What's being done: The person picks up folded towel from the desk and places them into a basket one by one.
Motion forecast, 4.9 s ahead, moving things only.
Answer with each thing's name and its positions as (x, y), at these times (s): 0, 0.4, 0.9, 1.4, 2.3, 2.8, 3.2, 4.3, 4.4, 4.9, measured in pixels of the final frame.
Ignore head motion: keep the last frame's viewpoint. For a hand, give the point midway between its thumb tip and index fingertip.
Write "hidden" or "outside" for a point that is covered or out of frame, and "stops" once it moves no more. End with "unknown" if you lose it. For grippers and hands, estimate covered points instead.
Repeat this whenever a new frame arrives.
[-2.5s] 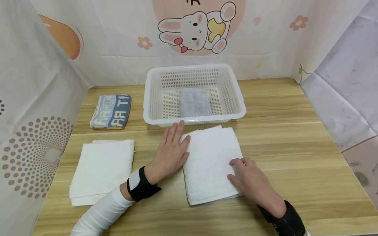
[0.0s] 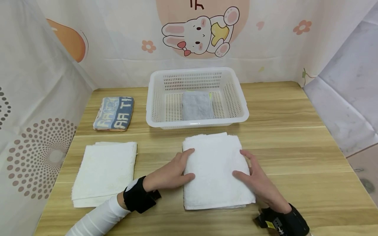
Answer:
folded white towel: (216, 171) (216, 174) (220, 173) (223, 162) (218, 121) (215, 106) (213, 102) (209, 90) (209, 91) (206, 93)
left hand: (197, 163) (197, 162) (198, 162) (199, 152) (197, 110) (195, 95) (198, 92) (200, 85) (200, 86) (198, 89)
right hand: (241, 161) (235, 167) (244, 166) (251, 157) (243, 117) (238, 102) (236, 96) (226, 89) (225, 90) (222, 93)

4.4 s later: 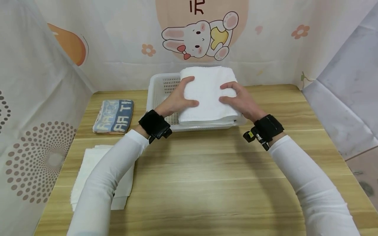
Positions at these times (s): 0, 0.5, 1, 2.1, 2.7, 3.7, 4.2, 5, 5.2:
folded white towel: (209, 94) (206, 96) (201, 100) (200, 102) stops
left hand: (200, 89) (197, 92) (192, 97) (189, 104) (191, 110) (180, 134) (180, 142) (175, 144) (173, 144)
right hand: (224, 93) (222, 96) (218, 104) (220, 110) (220, 113) (229, 136) (225, 142) stops

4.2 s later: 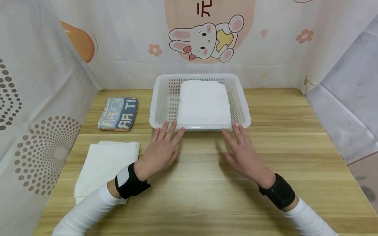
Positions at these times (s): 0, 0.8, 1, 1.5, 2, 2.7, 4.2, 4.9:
left hand: (184, 140) (179, 142) (176, 143) (168, 143) (158, 143) (150, 144) (136, 152) (130, 152)

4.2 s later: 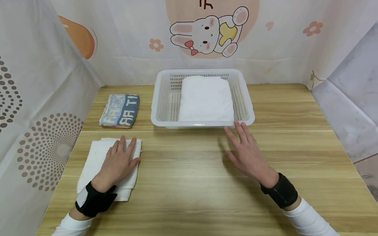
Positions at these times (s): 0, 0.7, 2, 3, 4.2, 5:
folded white towel: (110, 169) (110, 169) (115, 169) (115, 168) (124, 168) (130, 167)
left hand: (138, 150) (131, 149) (122, 157) (112, 157) (122, 156) (128, 155)

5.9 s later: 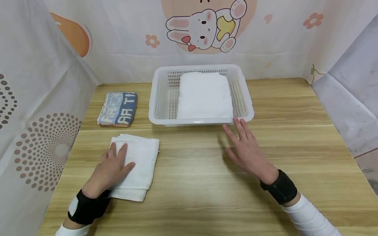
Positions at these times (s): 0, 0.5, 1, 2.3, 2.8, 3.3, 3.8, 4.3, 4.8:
folded white towel: (132, 167) (133, 168) (136, 169) (141, 171) (143, 171) (145, 171) (148, 171) (152, 172) (155, 172)
left hand: (130, 155) (131, 156) (133, 157) (135, 160) (137, 161) (139, 161) (142, 161) (147, 161) (150, 161)

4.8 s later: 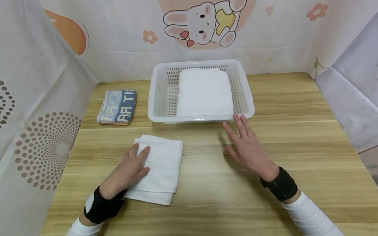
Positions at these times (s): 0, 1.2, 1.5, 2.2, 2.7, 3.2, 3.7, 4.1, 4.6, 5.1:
folded white towel: (155, 170) (161, 171) (163, 171) (167, 171) (170, 172) (173, 172) (175, 173) stops
left hand: (150, 159) (155, 159) (157, 159) (162, 160) (165, 161) (169, 162) stops

